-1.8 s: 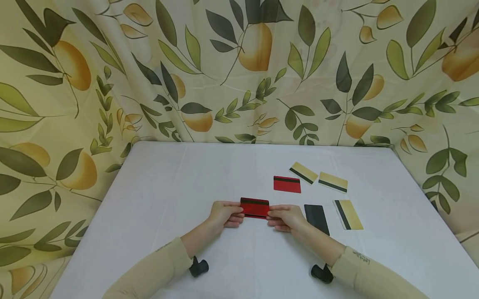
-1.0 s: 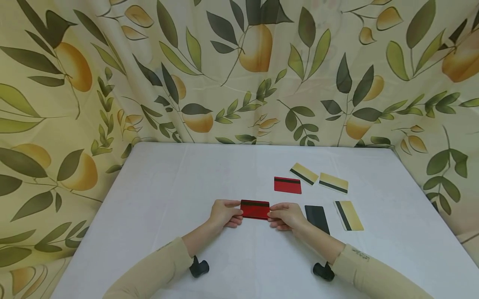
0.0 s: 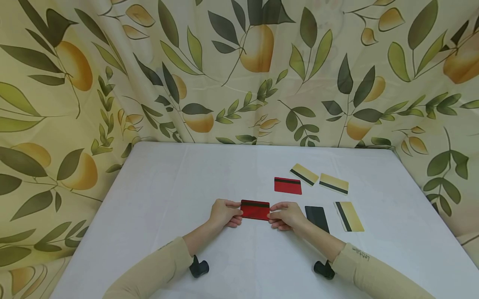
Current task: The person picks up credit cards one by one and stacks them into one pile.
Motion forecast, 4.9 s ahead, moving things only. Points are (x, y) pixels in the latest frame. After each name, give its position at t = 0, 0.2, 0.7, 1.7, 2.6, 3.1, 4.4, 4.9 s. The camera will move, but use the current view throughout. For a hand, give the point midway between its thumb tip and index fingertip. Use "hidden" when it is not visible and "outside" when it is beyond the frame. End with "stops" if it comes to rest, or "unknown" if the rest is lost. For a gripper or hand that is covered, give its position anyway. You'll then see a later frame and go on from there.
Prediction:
left hand: (251, 209) (251, 209) (250, 208) (256, 197) (278, 181) (280, 179) stops
right hand: (277, 211) (277, 211) (277, 213) (296, 192) (319, 181) stops

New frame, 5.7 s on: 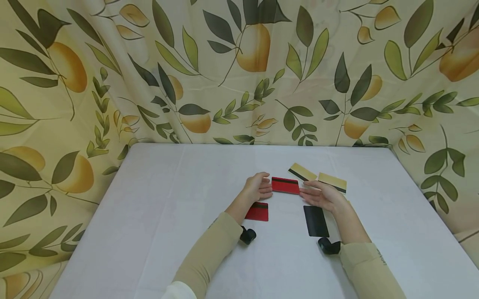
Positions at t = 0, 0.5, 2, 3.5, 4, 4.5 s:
red credit card: (285, 185) (286, 186) (284, 180) (263, 190) (257, 200) (254, 207)
left hand: (278, 177) (279, 178) (280, 180) (259, 192) (252, 200) (250, 208)
right hand: (314, 182) (314, 183) (306, 181) (287, 191) (280, 201) (276, 209)

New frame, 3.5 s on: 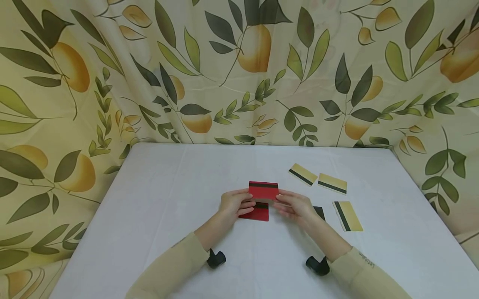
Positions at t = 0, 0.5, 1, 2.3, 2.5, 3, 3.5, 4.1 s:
red credit card: (263, 190) (257, 200) (255, 207) stops
left hand: (259, 192) (253, 200) (250, 208) (250, 209) (250, 209) (249, 209) (248, 208) (260, 205)
right hand: (287, 192) (281, 201) (277, 209) (275, 211) (275, 211) (276, 211) (277, 209) (300, 201)

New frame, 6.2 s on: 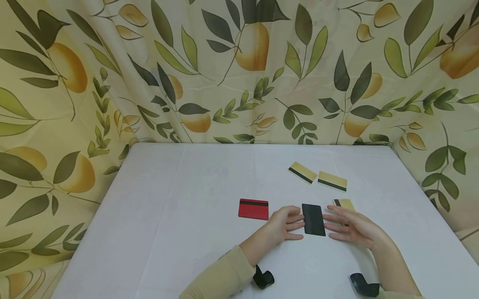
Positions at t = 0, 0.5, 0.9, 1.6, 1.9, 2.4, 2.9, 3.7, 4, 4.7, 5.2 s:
black credit card: (314, 219) (313, 219) (312, 219) (311, 220) (309, 220) (303, 211) (295, 202) (287, 201) (286, 206) (281, 211) (280, 195)
left hand: (308, 209) (308, 209) (306, 208) (306, 207) (308, 209) (303, 204) (296, 199) (288, 197) (287, 202) (284, 205) (274, 191)
right hand: (337, 206) (336, 206) (337, 206) (334, 210) (331, 212) (324, 205) (314, 198) (307, 194) (308, 191) (299, 201) (302, 192)

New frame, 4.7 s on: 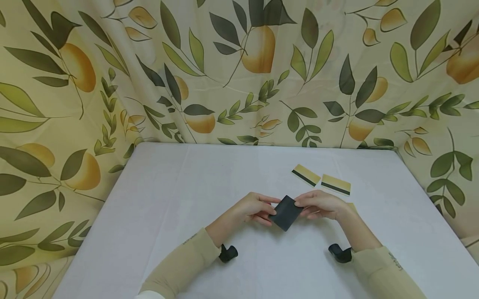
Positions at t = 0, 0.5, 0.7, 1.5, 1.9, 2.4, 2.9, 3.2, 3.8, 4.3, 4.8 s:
black credit card: (285, 213) (283, 196) (281, 193) (266, 198) (260, 204) (257, 207) (256, 208) (256, 209) (257, 209) (258, 209) (264, 205)
left hand: (287, 207) (277, 192) (275, 191) (260, 195) (255, 201) (252, 205) (252, 206) (253, 206) (253, 206) (252, 206) (253, 201)
right hand: (302, 203) (305, 194) (305, 191) (287, 199) (282, 205) (279, 205) (278, 207) (277, 207) (278, 208) (278, 208) (287, 199)

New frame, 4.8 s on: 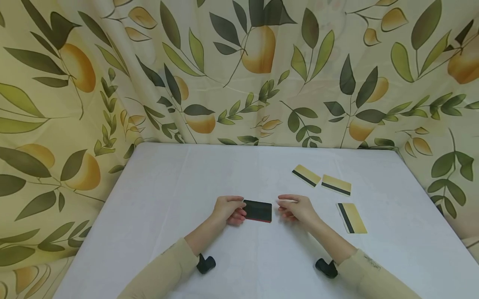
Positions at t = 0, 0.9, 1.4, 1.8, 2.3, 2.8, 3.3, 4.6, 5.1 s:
left hand: (254, 201) (279, 172) (287, 165) (295, 162) (302, 161) (301, 161) (300, 162) (294, 164) (292, 169)
right hand: (287, 199) (324, 182) (333, 180) (335, 179) (332, 175) (334, 176) (335, 176) (330, 178) (326, 181)

